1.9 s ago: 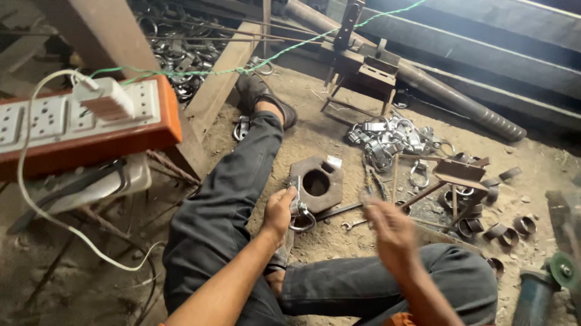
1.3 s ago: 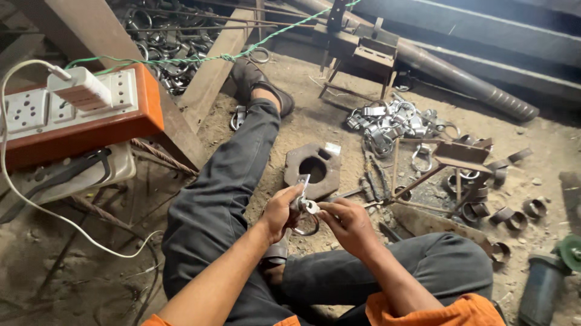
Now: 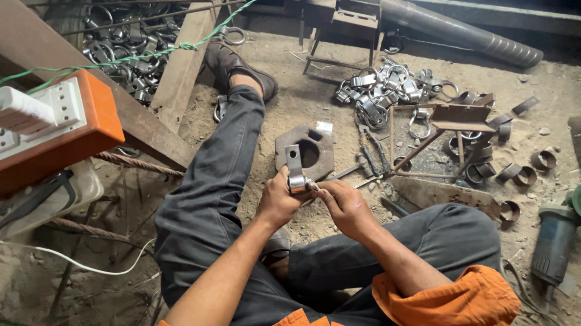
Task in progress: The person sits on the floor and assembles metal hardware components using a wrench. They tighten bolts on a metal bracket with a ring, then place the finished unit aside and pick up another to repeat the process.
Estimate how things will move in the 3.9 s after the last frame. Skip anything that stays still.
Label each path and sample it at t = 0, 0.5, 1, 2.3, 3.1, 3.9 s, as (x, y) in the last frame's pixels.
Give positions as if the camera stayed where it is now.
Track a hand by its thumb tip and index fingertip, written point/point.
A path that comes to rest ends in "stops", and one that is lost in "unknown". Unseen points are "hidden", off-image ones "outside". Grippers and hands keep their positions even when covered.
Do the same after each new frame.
shiny metal bracket with ring: (296, 178) (303, 178) (295, 182) (300, 181) (298, 185) (303, 197)
open-ended steel wrench: (316, 188) (317, 186) (317, 193) (317, 192) (320, 198) (320, 201)
left hand: (318, 193)/(300, 179) (297, 185)/(294, 170) (315, 202)/(308, 179) (319, 196)/(302, 180) (314, 209)/(312, 182) (313, 222)/(316, 197)
right hand: (321, 191)/(317, 189) (321, 191)/(317, 201) (319, 196)/(321, 194) (321, 194)/(331, 213) (321, 202)/(331, 202) (323, 207)/(328, 198)

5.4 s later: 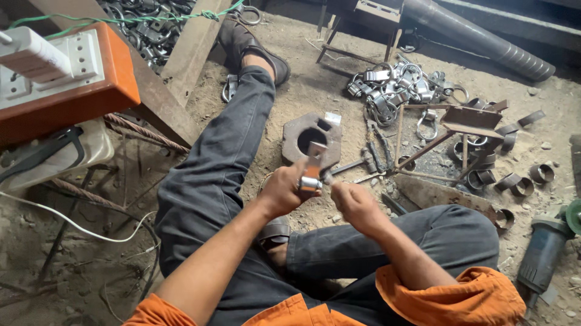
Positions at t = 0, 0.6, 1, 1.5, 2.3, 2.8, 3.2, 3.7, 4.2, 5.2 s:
shiny metal bracket with ring: (311, 177) (312, 175) (309, 171) (309, 169) (301, 163) (313, 169) (314, 168) (312, 168) (308, 184) (294, 164)
open-ended steel wrench: (330, 181) (330, 187) (327, 185) (323, 184) (328, 178) (330, 185) (330, 185) (338, 189) (322, 197) (360, 181)
left hand: (323, 191)/(314, 169) (326, 199)/(325, 177) (328, 195)/(320, 175) (325, 189)/(313, 173) (323, 184)/(311, 162) (332, 195)/(327, 172) (326, 190)/(318, 165) (326, 190)/(317, 169) (319, 212)/(322, 187) (310, 175)/(298, 160)
right hand: (334, 184)/(338, 205) (332, 190)/(340, 194) (329, 188)/(331, 196) (331, 185)/(338, 210) (333, 185)/(338, 197) (331, 188)/(331, 197) (332, 186)/(338, 206) (338, 194)/(348, 210) (321, 201)/(334, 202) (363, 180)/(357, 203)

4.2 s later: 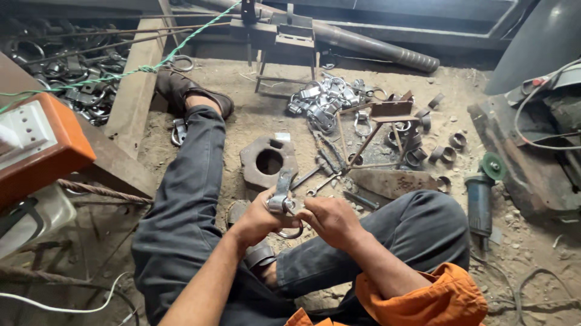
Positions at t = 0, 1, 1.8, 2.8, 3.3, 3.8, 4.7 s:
shiny metal bracket with ring: (281, 200) (263, 185) (212, 184) (226, 182) (245, 172) stops
open-ended steel wrench: (298, 209) (330, 186) hidden (427, 120) (385, 128) (435, 168) (538, 253)
small rusty stand with rod legs: (388, 120) (388, 120) (388, 120) (388, 120) (386, 123) (450, 109) (539, 274)
left hand: (298, 225)/(296, 200) (281, 192)/(266, 180) (239, 181)/(222, 184) (251, 180)/(235, 181) (270, 178)/(255, 175) (275, 177)/(260, 174) (269, 174)/(253, 169)
right hand: (298, 214)/(311, 212) (333, 184)/(332, 207) (574, 195)/(528, 209) (419, 152)/(421, 134) (395, 136)/(382, 109) (457, 122)/(461, 91) (509, 263)/(540, 248)

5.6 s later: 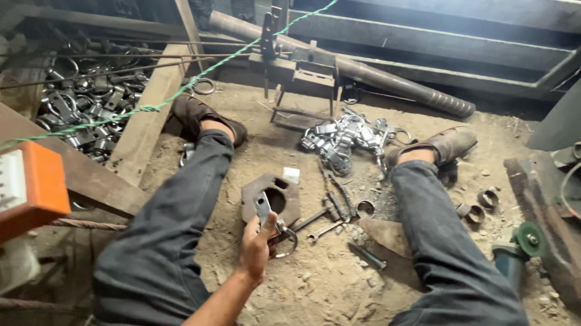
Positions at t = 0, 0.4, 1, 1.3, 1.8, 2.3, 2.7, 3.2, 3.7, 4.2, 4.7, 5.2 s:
shiny metal bracket with ring: (271, 224) (260, 225) (275, 222) (279, 222) (277, 215) (278, 212) (282, 215) (277, 215) (281, 221) (282, 218) stops
open-ended steel wrench: (402, 268) (308, 227) (291, 226) (292, 227) (294, 225) (294, 226) (297, 226) (297, 227) (298, 227) (298, 228) (298, 231) (301, 232)
left hand: (274, 214)/(278, 221) (263, 212)/(271, 220) (272, 208)/(279, 217) (274, 208)/(282, 218) (295, 232)/(286, 213) (293, 230)/(283, 214) (271, 225)/(277, 213) (291, 233)/(289, 213) (297, 245)/(293, 217) (297, 243)/(292, 215) (299, 241)/(294, 219) (300, 238)/(291, 216)
right hand: (499, 234)/(522, 223) (312, 242)/(308, 226) (292, 240)/(289, 222) (297, 234)/(292, 219) (299, 230)/(295, 224) (299, 233)/(294, 225) (302, 231)/(300, 247) (302, 230)/(302, 222) (302, 232)/(303, 225) (302, 233)/(301, 225) (303, 232)/(316, 242) (304, 233)/(310, 244)

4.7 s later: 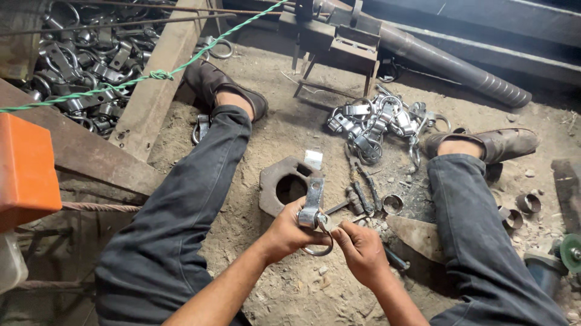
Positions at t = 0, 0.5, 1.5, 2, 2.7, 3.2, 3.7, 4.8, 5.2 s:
shiny metal bracket with ring: (311, 213) (311, 211) (311, 207) (312, 212) (314, 208) (314, 209) (314, 214) (312, 206) (299, 199)
open-ended steel wrench: (327, 227) (331, 229) (339, 220) (332, 224) (330, 224) (329, 222) (331, 227) (329, 218) (385, 216)
left hand: (330, 241)/(325, 214) (332, 239)/(322, 211) (331, 229)/(314, 207) (331, 238)/(329, 211) (336, 236)/(324, 213) (333, 223)/(317, 206) (333, 240)/(329, 214) (331, 223)/(316, 206) (317, 209)/(310, 198)
right hand: (334, 230)/(347, 241) (335, 232)/(339, 243) (347, 228)/(350, 251) (337, 230)/(349, 242) (338, 229)/(333, 236) (336, 227)/(343, 252) (337, 231)/(340, 239) (336, 224)/(342, 251) (374, 227)/(379, 221)

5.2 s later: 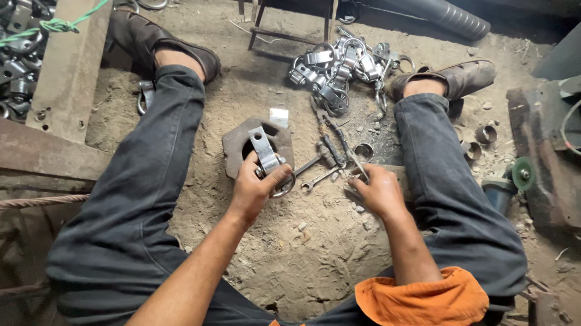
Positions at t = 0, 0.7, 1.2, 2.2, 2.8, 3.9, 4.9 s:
shiny metal bracket with ring: (268, 160) (279, 161) (280, 163) (272, 155) (276, 162) (274, 160) (280, 169)
open-ended steel wrench: (360, 167) (319, 179) (317, 178) (320, 189) (309, 192) (309, 187) (322, 176)
slim combination wrench: (321, 178) (321, 178) (312, 187) (277, 227) (264, 213) (272, 231) (271, 213)
left hand: (288, 168)/(280, 158) (262, 154)/(286, 158) (259, 155)/(286, 160) (257, 155)/(274, 150) (262, 162)/(284, 160) (289, 175)/(283, 171) (269, 162)/(292, 168)
right hand: (349, 179)/(354, 173) (327, 190)/(320, 176) (328, 186)/(321, 176) (307, 202)/(307, 204) (293, 200)/(296, 198) (290, 201)/(289, 200) (336, 176)/(338, 175)

